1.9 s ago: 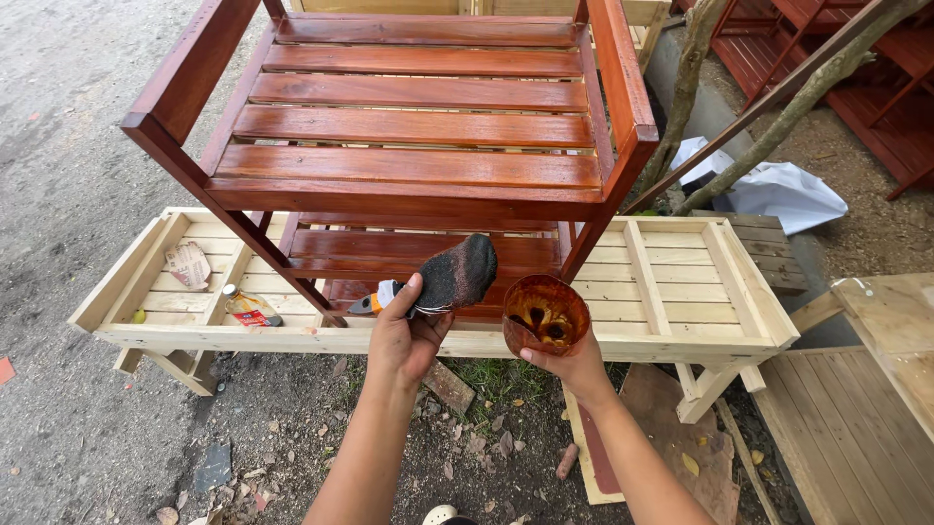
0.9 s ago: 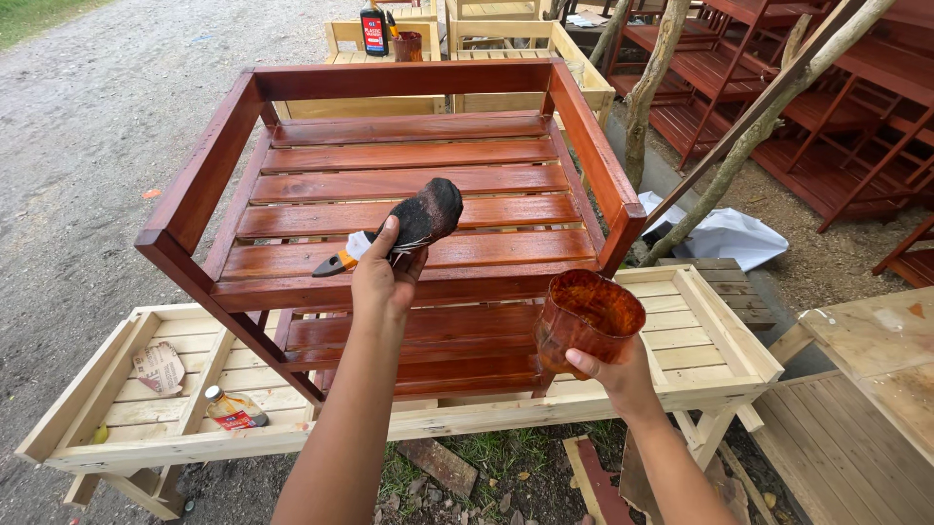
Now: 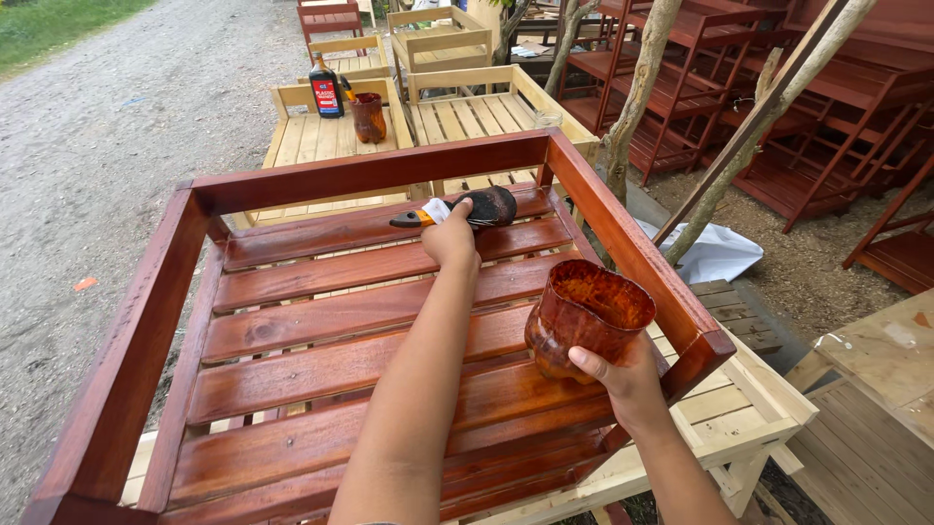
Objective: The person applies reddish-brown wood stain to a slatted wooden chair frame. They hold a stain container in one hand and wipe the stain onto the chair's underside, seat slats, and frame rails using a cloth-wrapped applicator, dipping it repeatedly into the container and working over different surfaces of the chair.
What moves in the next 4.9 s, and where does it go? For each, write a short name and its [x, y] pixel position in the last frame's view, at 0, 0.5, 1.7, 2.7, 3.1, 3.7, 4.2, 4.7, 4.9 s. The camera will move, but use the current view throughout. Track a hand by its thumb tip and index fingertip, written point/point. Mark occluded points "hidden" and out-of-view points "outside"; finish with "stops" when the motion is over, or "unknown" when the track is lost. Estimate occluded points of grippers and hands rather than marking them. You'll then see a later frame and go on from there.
cloth-wrapped paintbrush: [461, 210] [415, 210] [297, 218] [523, 175] [515, 172] [277, 217] [403, 208] [535, 174] [526, 174]
cut plastic stain container: [587, 321] [581, 304] [557, 294] [595, 336] [610, 333] [560, 322] [582, 329] [615, 340] [616, 341]
left hand: [466, 200]/[457, 209] [420, 202]/[408, 216] [294, 222]/[290, 219] [521, 186]/[512, 182] [524, 175]/[515, 170] [280, 218]/[270, 213] [399, 215]/[394, 212] [544, 176]/[536, 170] [539, 174]/[528, 174]
right hand: [573, 353]/[591, 295] [570, 336]/[586, 279] [544, 329]/[555, 267] [587, 376]/[599, 314] [600, 375]/[612, 308] [552, 364]/[554, 298] [575, 376]/[581, 302] [605, 383]/[617, 314] [607, 382]/[619, 313]

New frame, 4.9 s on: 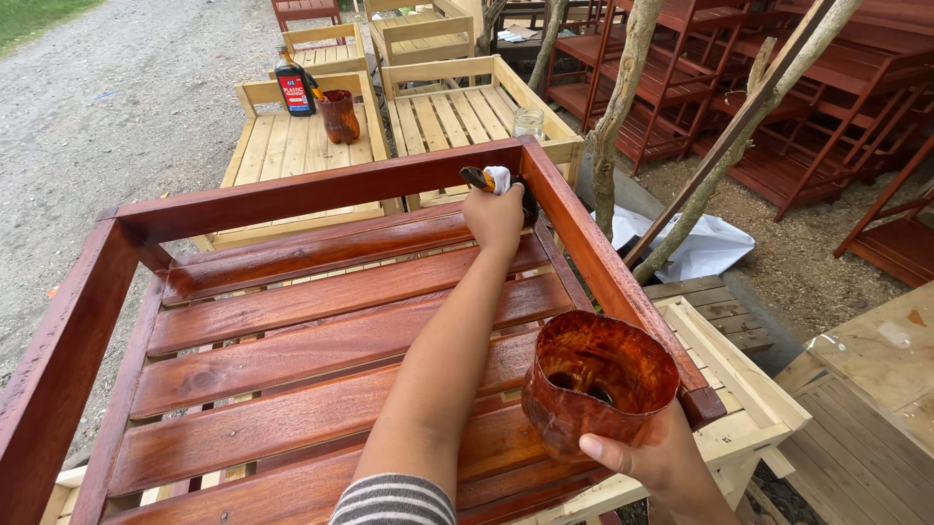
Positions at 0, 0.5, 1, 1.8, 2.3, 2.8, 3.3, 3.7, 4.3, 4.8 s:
cloth-wrapped paintbrush: [504, 185] [346, 214] [205, 242] [487, 233] [212, 291] [355, 297] [183, 298] [250, 296] [348, 254] [449, 234]
cut plastic stain container: [598, 385] [561, 373] [546, 381] [603, 398] [551, 394] [516, 373] [520, 375] [513, 365] [553, 377] [571, 386]
left hand: [517, 185]/[505, 185] [349, 213]/[341, 208] [203, 241]/[198, 247] [496, 237]/[483, 233] [217, 295]/[211, 285] [344, 303]/[343, 296] [180, 300]/[175, 304] [241, 304]/[239, 297] [344, 259]/[338, 259] [443, 242]/[439, 238]
right hand: [588, 438]/[602, 349] [554, 434]/[562, 337] [540, 441]/[541, 352] [602, 461]/[599, 362] [550, 454]/[545, 361] [506, 425]/[514, 347] [509, 428]/[518, 348] [499, 415]/[513, 341] [540, 430]/[553, 350] [554, 440]/[569, 357]

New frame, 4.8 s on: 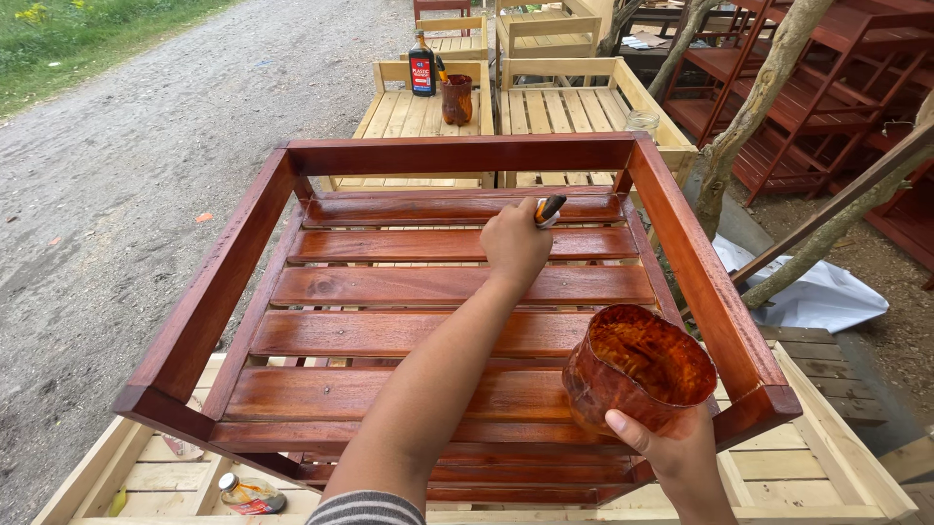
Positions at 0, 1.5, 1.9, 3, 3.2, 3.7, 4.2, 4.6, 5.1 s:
cloth-wrapped paintbrush: [544, 214] [351, 227] [362, 226] [637, 228] [593, 227] [401, 228] [309, 220] [315, 215] [350, 205]
cut plastic stain container: [638, 370] [622, 363] [632, 373] [660, 396] [650, 386] [577, 365] [566, 366] [584, 362] [603, 364]
left hand: [537, 221]/[534, 217] [359, 229]/[348, 226] [374, 237]/[368, 217] [638, 232]/[636, 223] [586, 236]/[587, 224] [401, 241]/[390, 225] [307, 224]/[305, 221] [319, 217]/[305, 223] [346, 211]/[348, 202]
right hand: [610, 414]/[642, 345] [599, 407]/[622, 343] [611, 417]/[639, 350] [630, 440]/[666, 373] [621, 434]/[654, 363] [556, 416]/[577, 343] [546, 415]/[566, 344] [565, 411]/[587, 342] [585, 414]/[605, 343]

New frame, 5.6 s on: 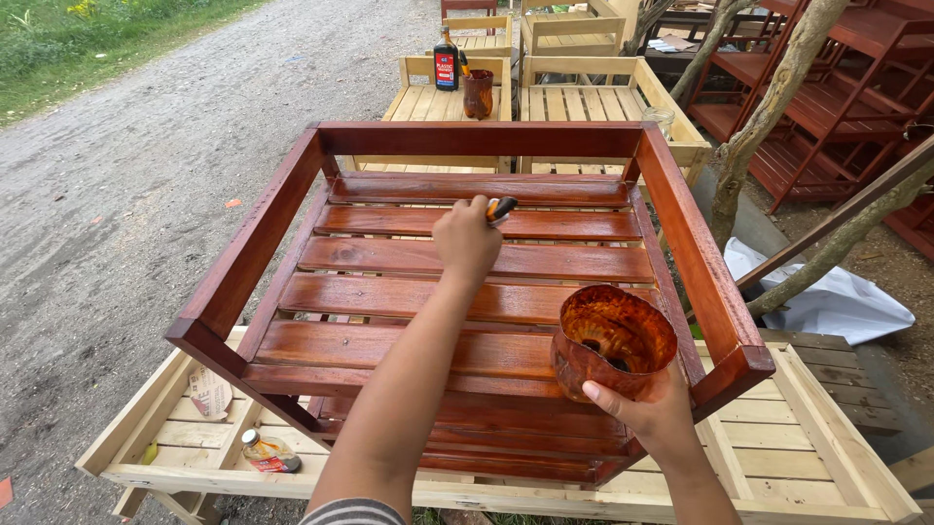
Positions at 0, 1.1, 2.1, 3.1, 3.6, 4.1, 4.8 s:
cloth-wrapped paintbrush: [495, 213] [641, 386] [413, 232] [487, 238] [328, 210] [529, 231] [457, 221]
cut plastic stain container: [613, 344] [643, 377] [619, 326] [658, 317] [670, 337] [661, 379] [663, 384]
left hand: [487, 214]/[483, 213] [615, 387]/[648, 371] [424, 220]/[413, 219] [495, 239]/[488, 234] [322, 210]/[318, 213] [523, 234]/[519, 232] [472, 223]/[459, 215]
right hand: [589, 388]/[615, 323] [586, 415]/[636, 328] [590, 364]/[625, 306] [620, 354]/[659, 297] [633, 371]/[671, 314] [626, 423]/[660, 356] [632, 428]/[665, 362]

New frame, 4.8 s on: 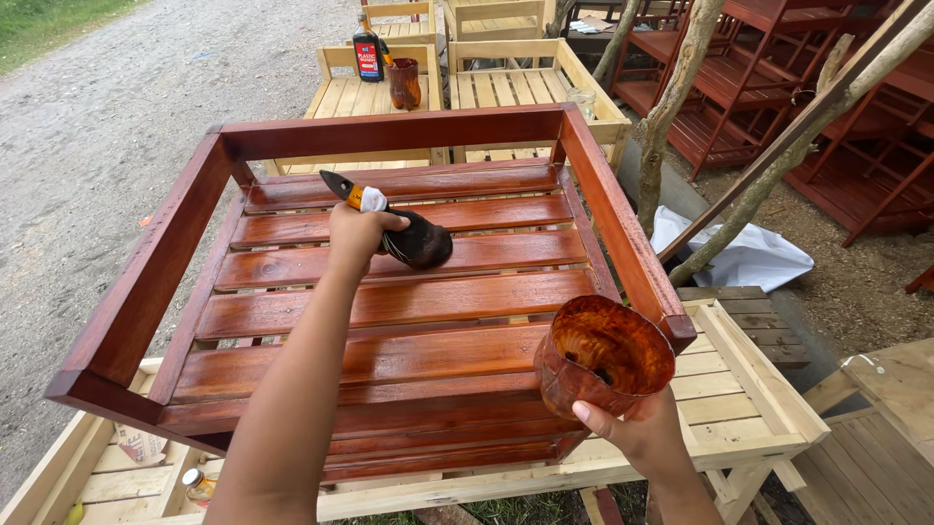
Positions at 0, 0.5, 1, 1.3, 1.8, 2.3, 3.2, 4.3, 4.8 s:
cloth-wrapped paintbrush: [388, 219] [574, 219] [422, 233] [275, 244] [249, 224] [305, 214] [243, 225] [521, 224] [583, 212]
cut plastic stain container: [603, 359] [591, 373] [579, 340] [533, 319] [573, 321] [567, 321] [565, 329] [606, 368] [634, 388]
left hand: [404, 220]/[390, 213] [579, 238]/[568, 221] [428, 251]/[415, 234] [281, 260]/[264, 242] [254, 231]/[245, 237] [303, 228]/[303, 224] [246, 232]/[241, 221] [516, 234]/[509, 229] [596, 225]/[585, 215]
right hand: [578, 406]/[603, 337] [569, 422]/[596, 358] [555, 387]/[583, 322] [511, 368]/[535, 303] [547, 366]/[570, 301] [544, 371]/[566, 302] [545, 378]/[561, 311] [581, 421]/[607, 346] [604, 441]/[636, 366]

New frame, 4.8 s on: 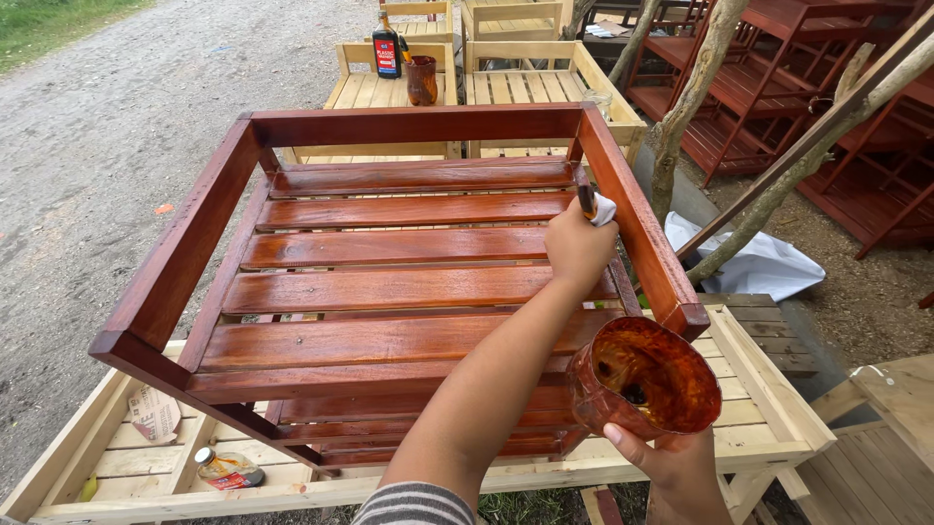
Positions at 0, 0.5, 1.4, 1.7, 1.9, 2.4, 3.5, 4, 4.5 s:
cloth-wrapped paintbrush: [597, 209] [549, 190] [570, 205] [546, 191] [549, 181] [514, 216] [290, 217] [374, 219] [576, 391]
cut plastic stain container: [642, 379] [639, 379] [637, 387] [632, 386] [644, 389] [661, 382] [524, 412] [556, 423] [588, 436]
left hand: [609, 222]/[598, 211] [567, 194]/[552, 194] [584, 210]/[572, 201] [562, 200]/[545, 202] [565, 182]/[548, 181] [519, 216]/[511, 213] [280, 227]/[278, 220] [364, 218]/[362, 212] [576, 427]/[583, 383]
right hand: [611, 429]/[645, 358] [608, 428]/[643, 358] [611, 442]/[644, 364] [608, 444]/[639, 364] [622, 446]/[651, 366] [633, 436]/[667, 360] [491, 467]/[524, 390] [524, 478]/[556, 405] [548, 474]/[599, 393]

